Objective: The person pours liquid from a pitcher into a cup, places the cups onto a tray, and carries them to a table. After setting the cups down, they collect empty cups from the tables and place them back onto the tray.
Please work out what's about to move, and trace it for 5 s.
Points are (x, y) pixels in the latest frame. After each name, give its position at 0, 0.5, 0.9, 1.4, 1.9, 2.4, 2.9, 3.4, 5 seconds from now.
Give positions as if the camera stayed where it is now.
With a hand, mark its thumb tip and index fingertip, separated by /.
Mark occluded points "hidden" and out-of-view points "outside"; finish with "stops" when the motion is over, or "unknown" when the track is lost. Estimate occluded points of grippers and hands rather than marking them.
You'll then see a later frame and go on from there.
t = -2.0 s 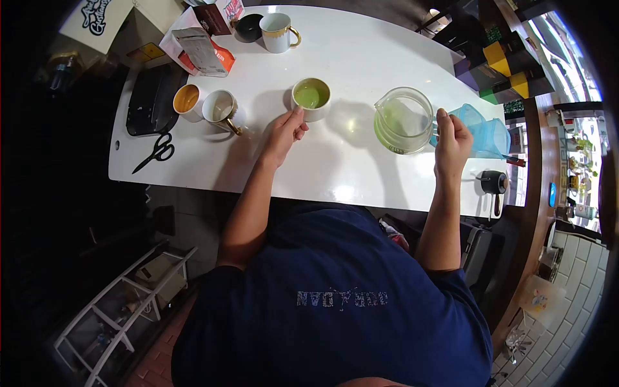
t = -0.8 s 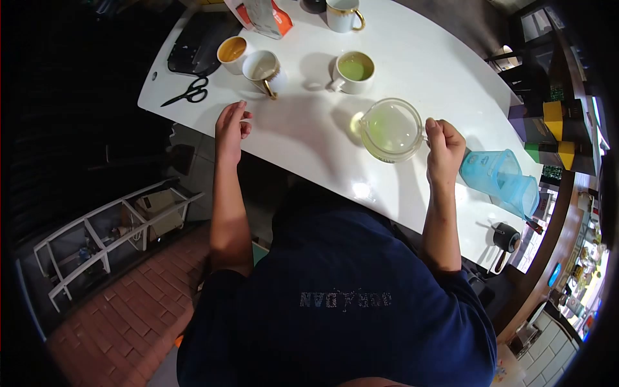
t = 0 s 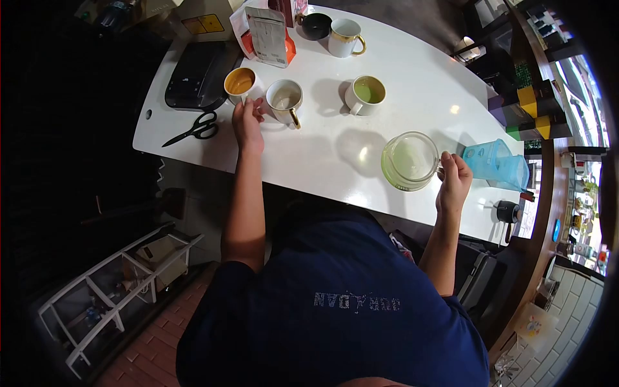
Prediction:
clear glass pitcher: (410, 162) (429, 134) (445, 102) (458, 88) (457, 103) (455, 110) (457, 113) (459, 116) (458, 123)
white mug with orange interior: (243, 86) (216, 131) (244, 137) (371, 129) (390, 123) (403, 124) (408, 125) (406, 129) hidden
left hand: (248, 96)/(256, 96) (202, 145)/(217, 150) (207, 166)/(227, 173) (340, 129)/(342, 145) (371, 122)/(366, 139) (390, 120)/(382, 138) (396, 120)/(385, 139) (395, 123)/(387, 142) unknown
right hand: (445, 151)/(441, 167) (463, 121)/(460, 134) (477, 81)/(481, 101) (487, 59)/(497, 81) (466, 78)/(491, 90) (462, 88)/(490, 96) unknown

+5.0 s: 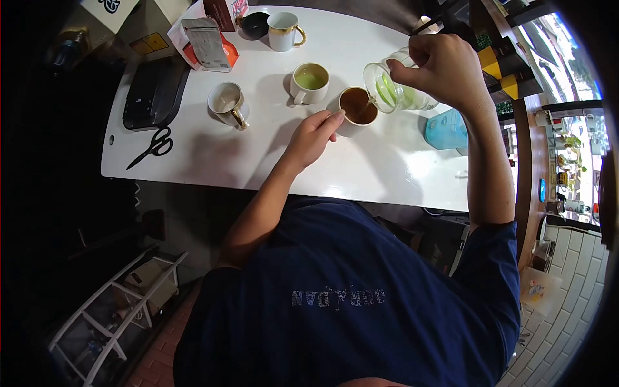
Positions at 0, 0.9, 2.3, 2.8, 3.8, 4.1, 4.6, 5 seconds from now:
clear glass pitcher: (399, 86) (401, 91) (385, 89) (367, 85) (352, 56) (340, 56) (341, 56) (355, 45)
white mug with orange interior: hidden (359, 115) (351, 115) (339, 115) (293, 128) (289, 135) (282, 137) (286, 126)
right hand: (393, 63)/(428, 65) (395, 69)/(434, 72) (379, 70)/(412, 64) (360, 69)/(386, 56) (344, 29)/(372, 28) (323, 37)/(345, 29) (322, 38)/(344, 29) (346, 19)/(375, 17)

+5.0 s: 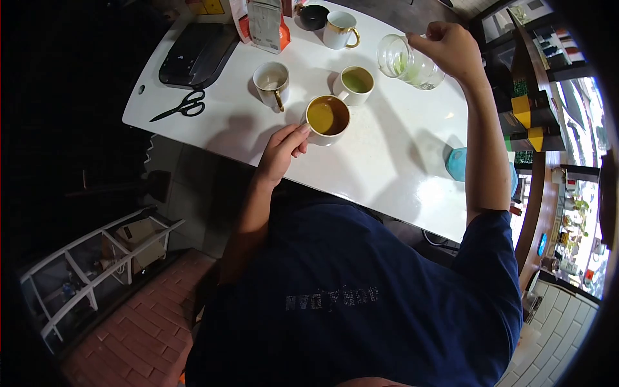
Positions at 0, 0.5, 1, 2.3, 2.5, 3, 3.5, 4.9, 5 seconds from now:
clear glass pitcher: (410, 62) (393, 67) (386, 71) (408, 79) (421, 85) (434, 92) (416, 69) (375, 49) (375, 49)
white mug with orange interior: (327, 119) (356, 113) (357, 112) (372, 116) (381, 116) (392, 119) (357, 125) hidden hidden
left hand: (303, 125)/(306, 140) (334, 112)/(334, 128) (337, 108)/(339, 124) (353, 112)/(355, 125) (362, 113)/(364, 123) (374, 115)/(373, 129) (337, 123)/(337, 139) unknown
right hand: (409, 36)/(434, 42) (404, 58)/(432, 53) (391, 80)/(417, 70) (410, 95)/(434, 88) (425, 100)/(449, 94) (442, 106)/(463, 99) (425, 59)/(447, 64) (377, 73)/(390, 67) (377, 72)/(391, 67)

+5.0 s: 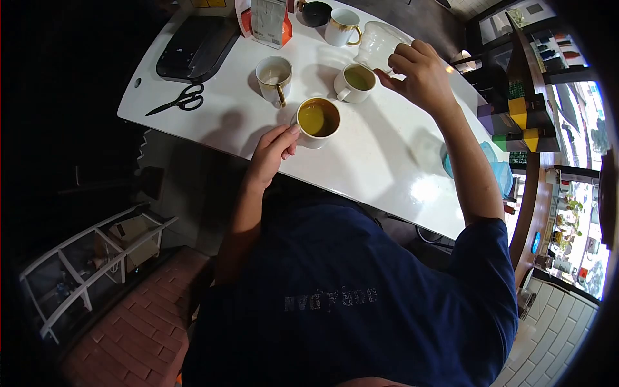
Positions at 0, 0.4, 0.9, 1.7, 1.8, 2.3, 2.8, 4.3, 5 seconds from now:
clear glass pitcher: (382, 47) (382, 48) (412, 50) (433, 146) (434, 149) (438, 157) (440, 159) (441, 185) (441, 185)
white mug with orange interior: hidden (317, 119) (327, 120) (367, 125) (370, 123) (380, 117) (384, 112) stops
right hand: (383, 70)/(397, 66) (383, 76)/(397, 71) (413, 67)/(431, 74) (451, 160)/(437, 165) (451, 164)/(437, 170) (453, 174)/(438, 177) (453, 177)/(438, 181) (454, 200)/(453, 203) (297, 168)/(293, 166)

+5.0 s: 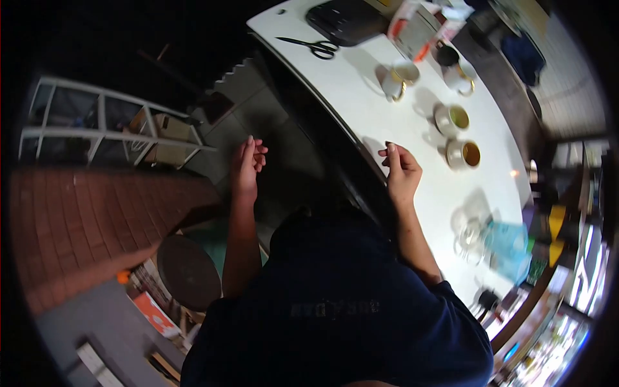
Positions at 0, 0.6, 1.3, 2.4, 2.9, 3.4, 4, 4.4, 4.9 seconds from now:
round dark brown serving tray: (189, 272) (189, 272) (189, 272) (181, 264) (156, 263) (153, 261) (239, 215) (348, 195) (379, 186)
left hand: (248, 135)/(260, 140) (194, 265)/(204, 258) (167, 316)/(170, 309) (199, 337)/(201, 330) (168, 319)/(172, 310) (157, 313)/(158, 298) (173, 243)/(184, 229) (266, 184)/(272, 178) (315, 142)/(321, 147)
right hand: (391, 144)/(386, 143) (269, 160)/(264, 158) (177, 241)/(176, 231) (172, 223)/(172, 226) (155, 207)/(152, 209) (161, 200)/(163, 198) (325, 213)/(325, 199) (413, 221)/(422, 205) (428, 221)/(440, 210)

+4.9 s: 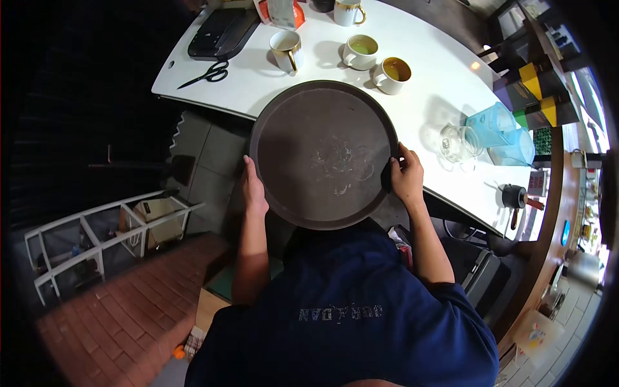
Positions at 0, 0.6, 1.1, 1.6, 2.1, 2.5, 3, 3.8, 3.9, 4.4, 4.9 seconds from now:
white mug with orange interior: (393, 74) (393, 74) (394, 73) (397, 72) (366, 78) (323, 97) stops
plain cream-white mug: (361, 51) (361, 51) (361, 51) (361, 51) (361, 51) (361, 51) (361, 51) (369, 48) (378, 42) (356, 82) (319, 137)
round dark brown serving tray: (324, 155) (321, 143) (324, 140) (320, 141) (321, 141) (319, 140) (318, 139) (318, 140) (321, 139) (323, 138) (327, 136)
right hand: (395, 157)/(400, 140) (393, 148)/(398, 133) (382, 79)/(378, 80) (392, 74)/(381, 77) (384, 88)/(375, 101) (346, 101)/(342, 117) (363, 74)/(362, 79) (370, 53)/(364, 59) (380, 50)/(374, 58) (388, 94)/(386, 114) (338, 144)/(340, 162)

